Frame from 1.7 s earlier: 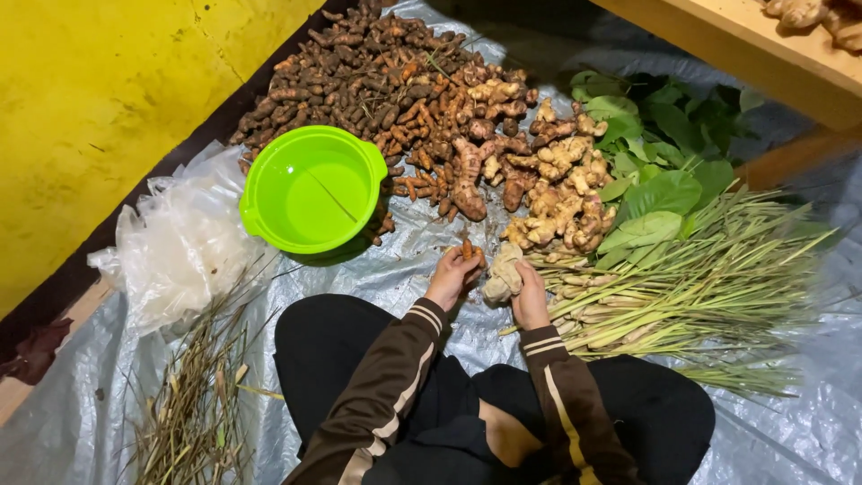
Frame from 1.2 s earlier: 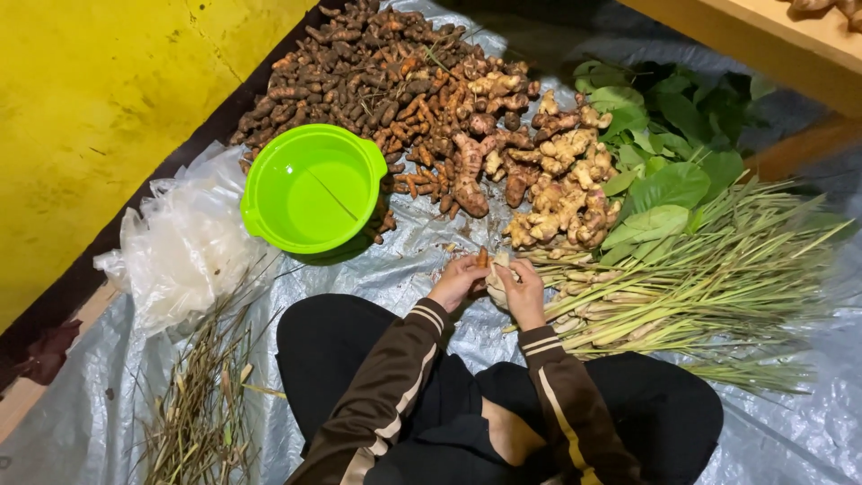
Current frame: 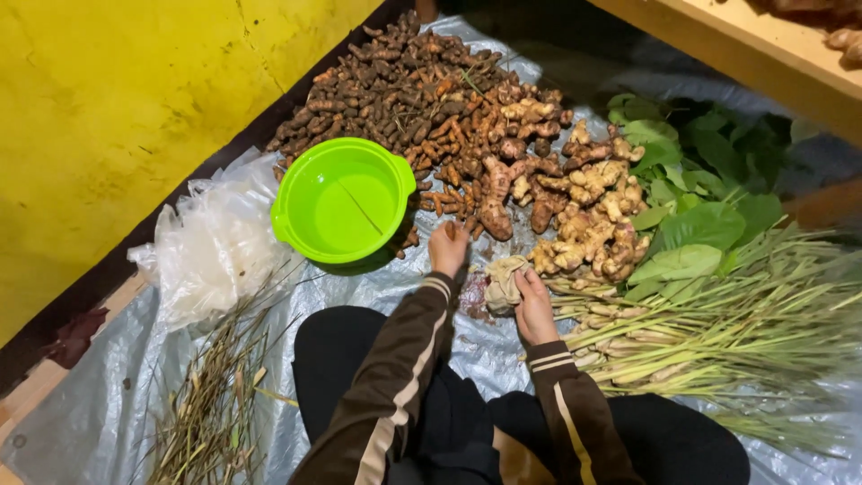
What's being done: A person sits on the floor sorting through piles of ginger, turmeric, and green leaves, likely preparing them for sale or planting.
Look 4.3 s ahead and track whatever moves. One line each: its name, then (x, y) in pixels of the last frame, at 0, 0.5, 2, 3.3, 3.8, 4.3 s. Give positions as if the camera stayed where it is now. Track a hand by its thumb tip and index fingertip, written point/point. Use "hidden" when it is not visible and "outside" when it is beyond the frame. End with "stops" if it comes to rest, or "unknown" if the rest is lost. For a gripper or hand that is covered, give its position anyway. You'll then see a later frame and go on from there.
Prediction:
beige wiping cloth: (504, 283) (504, 287) (523, 291) (504, 291) (499, 293) (470, 273)
handful of orange turmeric roots: (450, 230) hidden (494, 285) (489, 265) (477, 267) (434, 265)
left hand: (467, 228)/(462, 227) (439, 219)/(437, 199) (509, 286)/(507, 282) (499, 267)/(498, 264) (490, 258)/(487, 258) (433, 246)/(429, 250)
right hand: (520, 273)/(518, 259) (519, 278)/(514, 267) (553, 267)/(535, 266) (496, 277)/(499, 275) (499, 277)/(500, 286) (471, 237)/(475, 249)

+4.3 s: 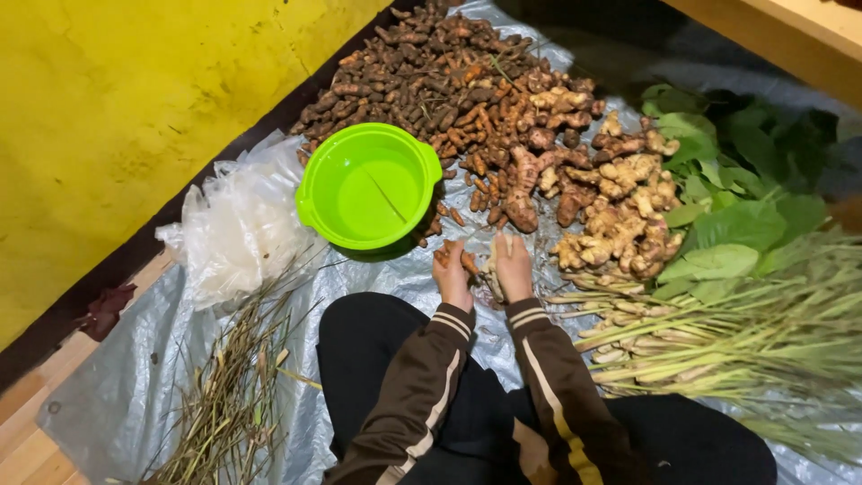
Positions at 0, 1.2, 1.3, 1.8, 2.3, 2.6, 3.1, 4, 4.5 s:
beige wiping cloth: (494, 269) (461, 251) (466, 249) (513, 291) (524, 278) (529, 279) (529, 293) (536, 281) (523, 271)
handful of orange turmeric roots: (458, 260) (437, 250) (437, 250) (483, 264) (494, 279) (497, 282) (500, 276) (497, 281) (491, 275)
left hand: (458, 241)/(453, 245) (453, 243)/(431, 240) (452, 245)/(432, 243) (494, 254)/(482, 257) (513, 285)/(505, 275) (520, 289)/(507, 275) (516, 275)/(501, 262) (508, 264)/(503, 263) (507, 264)/(499, 259)
right hand: (497, 233)/(500, 245) (457, 256)/(459, 243) (454, 249)/(462, 243) (524, 267)/(526, 256) (516, 273)/(533, 247) (525, 267)/(528, 263) (538, 274)/(531, 268) (564, 264)/(547, 263) (515, 266)/(518, 265)

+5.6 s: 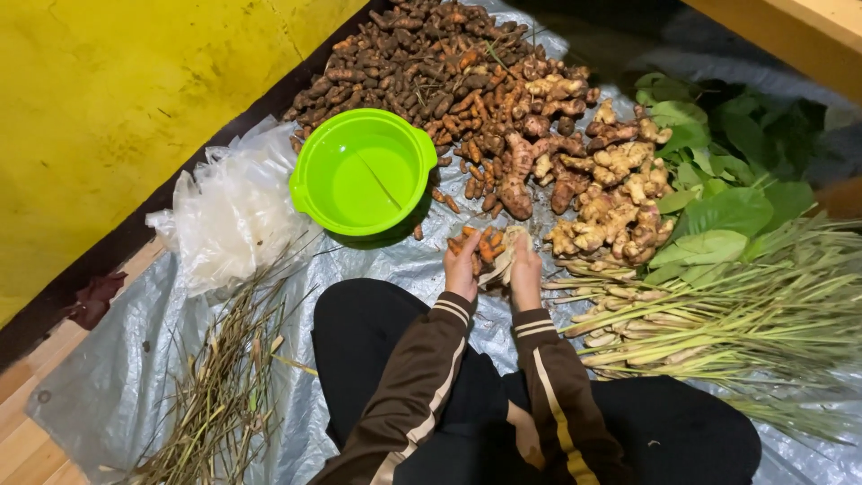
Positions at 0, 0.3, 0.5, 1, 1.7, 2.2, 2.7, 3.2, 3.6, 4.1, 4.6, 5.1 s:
beige wiping cloth: (508, 256) (475, 230) (480, 236) (494, 255) (516, 285) (562, 276) (536, 279) (547, 280) (562, 281) (558, 282) (555, 280) (547, 281)
handful of orange turmeric roots: (477, 247) (445, 240) (438, 234) (440, 234) (487, 258) (504, 274) (507, 281) (509, 281) (520, 284) (523, 285) (519, 287) (513, 281)
left hand: (475, 236)/(468, 240) (440, 222)/(433, 231) (434, 218)/(427, 225) (431, 220)/(427, 225) (479, 233)/(478, 245) (507, 259)/(495, 258) (525, 271)/(510, 268) (528, 275)/(513, 268) (534, 285)/(520, 272) (546, 303)/(530, 272) (533, 277)/(523, 277) (522, 269)/(512, 268)
right hand: (522, 239)/(511, 248) (466, 229)/(474, 219) (439, 230)/(434, 200) (444, 232)/(446, 217) (520, 265)/(522, 247) (597, 263)/(587, 254) (535, 270)/(540, 261) (533, 272)/(543, 264) (590, 275)/(581, 267) (552, 268)/(559, 266) (545, 273)/(560, 256) (541, 277)/(546, 272)

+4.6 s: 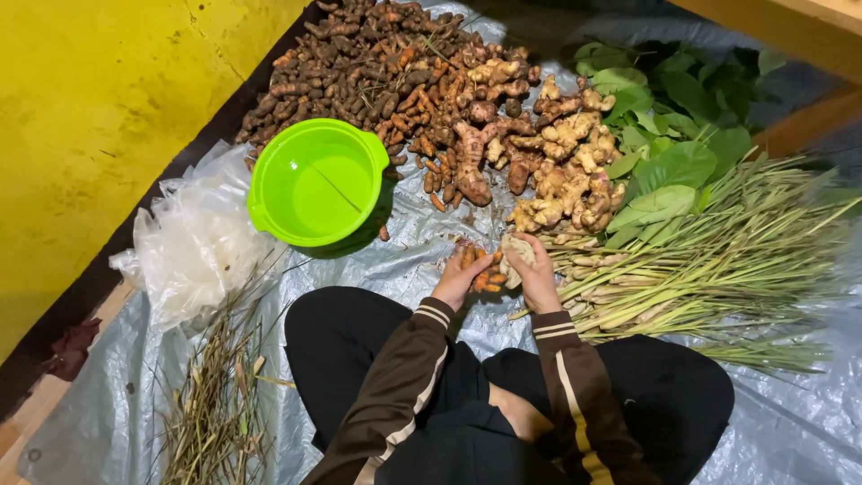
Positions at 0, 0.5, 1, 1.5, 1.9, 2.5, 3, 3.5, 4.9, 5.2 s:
beige wiping cloth: (516, 256) (506, 257) (526, 250) (520, 257) (511, 262) (520, 257) (516, 257) (512, 259) (448, 232) (486, 247)
handful of orange turmeric roots: (482, 268) (478, 263) (482, 268) (489, 279) (481, 269) (485, 268) (488, 273) (488, 275) (406, 230) (427, 244)
left hand: (493, 256)/(485, 257) (484, 250)/(476, 251) (491, 259)/(484, 253) (502, 282)/(498, 265) (500, 273)/(491, 255) (495, 268)/(487, 253) (500, 277)/(489, 260) (500, 271)/(489, 259) (411, 210)/(397, 216) (434, 226)/(418, 229)
right hand: (505, 251)/(517, 232) (500, 255)/(503, 249) (553, 241)/(545, 224) (505, 250)/(508, 240) (516, 249)/(518, 240) (533, 244)/(534, 239) (513, 245)/(515, 243) (506, 247)/(511, 240) (441, 235)/(439, 223) (467, 242)/(476, 226)

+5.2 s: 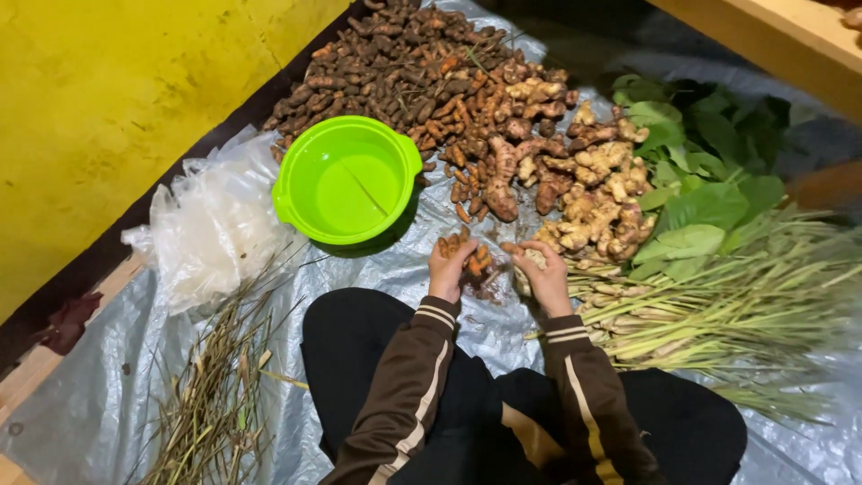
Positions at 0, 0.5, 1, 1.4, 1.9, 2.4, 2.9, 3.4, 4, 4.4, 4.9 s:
beige wiping cloth: (529, 267) (549, 284) (530, 286) (562, 278) (538, 290) (530, 300) (547, 291) (562, 283) (562, 292) (549, 287) (554, 279)
handful of orange turmeric roots: (467, 256) (499, 279) (498, 284) (506, 286) (500, 286) (500, 289) (511, 295) (523, 311) stops
left hand: (477, 239)/(459, 239) (509, 272)/(494, 267) (515, 284)/(503, 273) (519, 282)/(505, 275) (517, 282)/(506, 275) (525, 294)/(513, 278) (526, 304)/(520, 284) (534, 314)/(535, 297) (527, 324)/(528, 314) (530, 323)/(532, 311) (523, 323)/(525, 310)
right hand: (510, 260)/(521, 245) (540, 282)/(563, 252) (525, 287)/(531, 272) (559, 283)/(569, 270) (538, 293)/(545, 281) (523, 305)/(529, 287) (543, 291)/(553, 279) (560, 283)/(574, 264) (568, 275)/(557, 276) (537, 289)/(542, 276) (536, 289)/(551, 267)

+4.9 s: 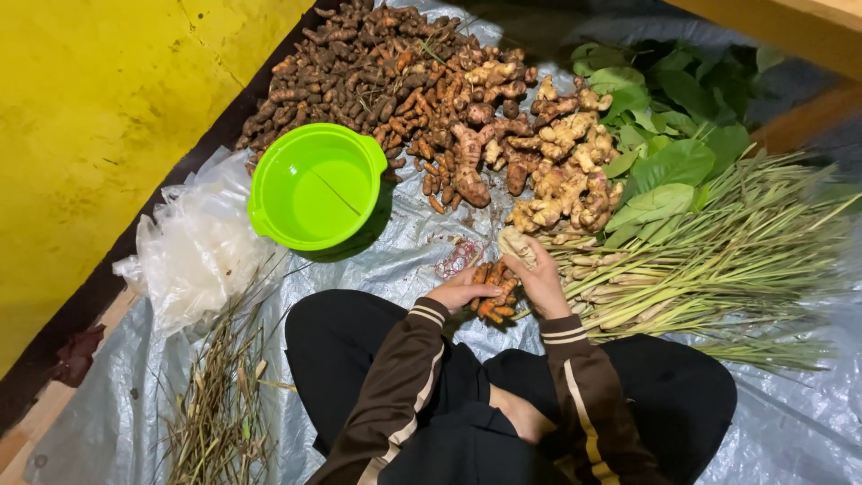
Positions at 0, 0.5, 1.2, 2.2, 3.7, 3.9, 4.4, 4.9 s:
beige wiping cloth: (516, 247) (511, 291) stops
handful of orange turmeric roots: (494, 290) (473, 257) (480, 298) (485, 318) outside outside outside outside
left hand: (496, 294)/(498, 283) (479, 256)/(476, 242) (471, 283)/(475, 271) (465, 309)/(468, 277) outside outside outside (544, 11)/outside
right hand: (501, 259)/(514, 236) (509, 259)/(505, 245) (489, 300)/(496, 283) (487, 320)/(494, 289) outside outside outside outside

